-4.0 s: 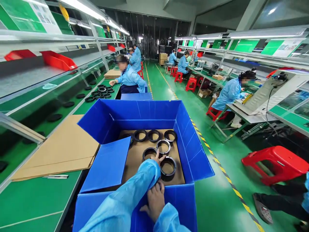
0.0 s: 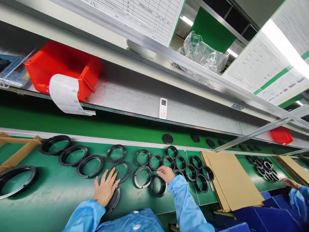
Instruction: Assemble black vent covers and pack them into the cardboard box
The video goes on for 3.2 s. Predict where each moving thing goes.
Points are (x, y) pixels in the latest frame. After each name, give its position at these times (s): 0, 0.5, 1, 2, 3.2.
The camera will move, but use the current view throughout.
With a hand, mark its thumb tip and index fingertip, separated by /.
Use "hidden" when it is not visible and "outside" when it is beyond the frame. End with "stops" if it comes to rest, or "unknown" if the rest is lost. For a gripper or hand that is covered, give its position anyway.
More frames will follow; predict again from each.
black round louvered vent cover: (168, 139) (167, 138) (160, 149) outside (107, 215)
right hand: (157, 172)/(158, 171) (170, 137)/(172, 138) unknown

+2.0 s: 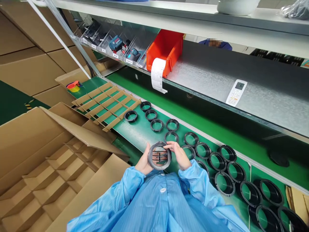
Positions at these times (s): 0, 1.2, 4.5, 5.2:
black round louvered vent cover: (279, 158) (279, 158) (279, 158) (232, 145)
right hand: (175, 143)/(164, 148) (160, 162)/(162, 145) (211, 125)/(211, 127) unknown

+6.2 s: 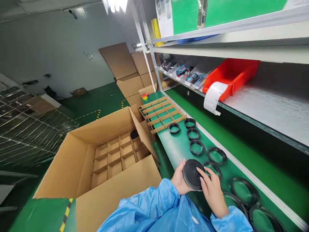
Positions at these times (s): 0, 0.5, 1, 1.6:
black round louvered vent cover: (194, 175) (181, 166) (191, 174) (216, 173)
left hand: (185, 160)/(201, 171) (175, 156)/(186, 160) (182, 159)/(194, 165) (203, 164)/(203, 166)
right hand: (203, 181)/(198, 171) (191, 169)/(186, 162) (210, 170)/(195, 167) (204, 180)/(216, 166)

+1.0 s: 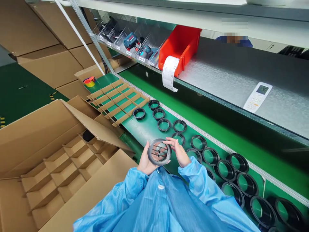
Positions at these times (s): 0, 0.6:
black round louvered vent cover: (159, 152) (179, 141)
left hand: (150, 142)/(162, 142) (170, 138)/(170, 140)
right hand: (175, 141)/(163, 144) (172, 150)/(179, 135)

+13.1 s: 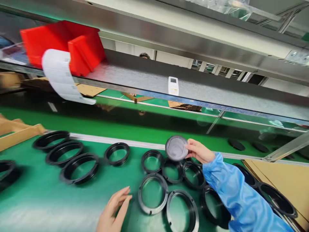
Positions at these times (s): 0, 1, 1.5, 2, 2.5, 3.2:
black round louvered vent cover: (177, 148) outside outside outside (148, 230) outside
black plastic flanged ring: (153, 193) (153, 193) (153, 193) (153, 193) (153, 193) outside
left hand: (129, 201)/(128, 192) outside/(104, 225) outside/(102, 219) outside/(109, 221) (133, 217)/(145, 197) outside
right hand: (184, 145)/(190, 147) outside outside outside/(121, 218) outside/(154, 198) outside/(101, 216)

